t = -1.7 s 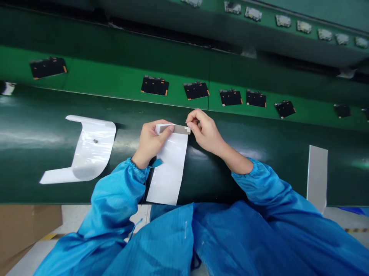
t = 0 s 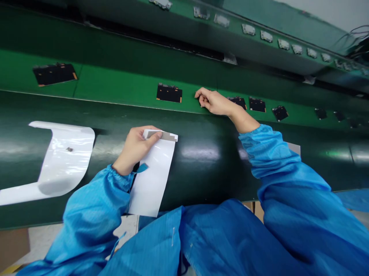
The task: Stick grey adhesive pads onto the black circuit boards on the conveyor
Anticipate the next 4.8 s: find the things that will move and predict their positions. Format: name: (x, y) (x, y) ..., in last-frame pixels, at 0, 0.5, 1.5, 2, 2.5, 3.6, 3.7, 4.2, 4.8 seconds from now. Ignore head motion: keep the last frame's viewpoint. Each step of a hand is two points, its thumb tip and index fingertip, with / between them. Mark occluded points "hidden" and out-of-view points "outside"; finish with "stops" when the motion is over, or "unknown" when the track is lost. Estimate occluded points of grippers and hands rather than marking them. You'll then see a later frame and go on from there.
right hand: (205, 105)/(196, 100) (206, 104)/(205, 89) (186, 104)/(185, 103) unknown

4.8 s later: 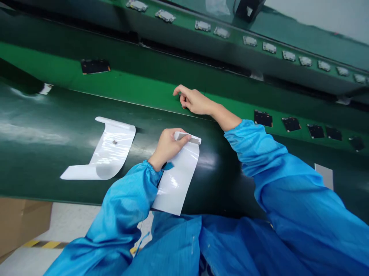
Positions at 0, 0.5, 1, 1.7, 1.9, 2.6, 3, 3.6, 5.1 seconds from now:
white backing sheet with a strip of grey pads: (178, 173) (178, 175) (178, 175) (187, 187) (186, 185) (187, 185) (194, 181) (178, 180) (178, 180)
curled empty white backing sheet: (110, 150) (110, 150) (110, 150) (110, 150) (110, 150) (110, 150) (110, 150) (128, 143) (107, 194)
left hand: (193, 137)/(188, 141) (194, 139)/(190, 142) (195, 140)/(191, 143) (203, 155)/(204, 157) (203, 156)/(204, 156) (203, 156)/(202, 159) (206, 155)/(201, 153) (92, 202)/(72, 191) unknown
right hand: (185, 104)/(175, 97) (195, 107)/(183, 102) (200, 110)/(189, 103) (139, 77)/(141, 78) (121, 82)/(120, 84) (136, 87)/(133, 89) (133, 86)/(141, 88) (126, 136)/(122, 136) (98, 269)/(112, 263)

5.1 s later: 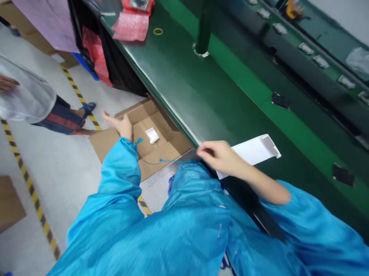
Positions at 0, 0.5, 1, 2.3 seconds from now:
white backing sheet with a strip of grey pads: (247, 154) (247, 154) (247, 154) (268, 161)
right hand: (197, 154)/(198, 159) (189, 171)/(189, 175) outside (299, 152)/(295, 147)

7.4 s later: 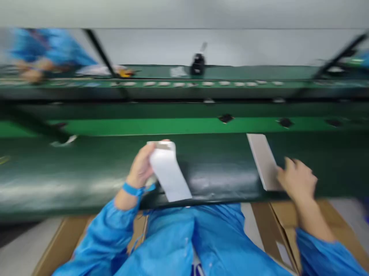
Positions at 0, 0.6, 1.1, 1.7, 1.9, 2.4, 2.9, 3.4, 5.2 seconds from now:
white backing sheet with a strip of grey pads: (170, 172) (186, 165) (175, 161) (176, 170) (164, 168) (168, 166) (164, 166) (163, 168) (173, 177)
left hand: (158, 140)/(164, 143) (185, 136)/(182, 142) (173, 139)/(172, 146) (174, 138)/(177, 141) (169, 136)/(171, 139) (168, 139)/(167, 142) (168, 141)/(167, 145) (169, 142)/(167, 146) (180, 152)/(178, 152)

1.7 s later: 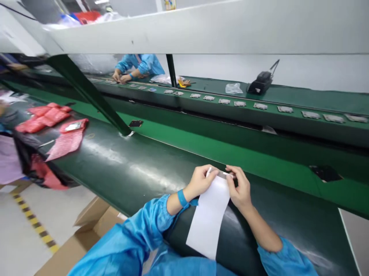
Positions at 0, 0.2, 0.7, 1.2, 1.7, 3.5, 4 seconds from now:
white backing sheet with a strip of grey pads: (209, 213) (197, 203) (200, 200) (197, 199) (195, 200) (201, 212) (196, 219)
left hand: (218, 170)/(218, 173) (213, 166)/(213, 168) (209, 166)/(205, 167) (208, 168)/(206, 171) (209, 169)/(205, 173) (218, 187)/(214, 183) (219, 187)/(218, 187)
right hand: (228, 174)/(224, 170) (218, 167)/(215, 168) (211, 165)/(209, 165) (213, 168)/(211, 168) (214, 169)/(213, 172) (153, 139)/(149, 137) (167, 131)/(168, 124)

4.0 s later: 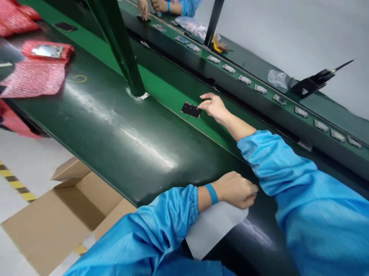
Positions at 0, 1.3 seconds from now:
right hand: (197, 108)/(200, 100) (199, 122)/(197, 113)

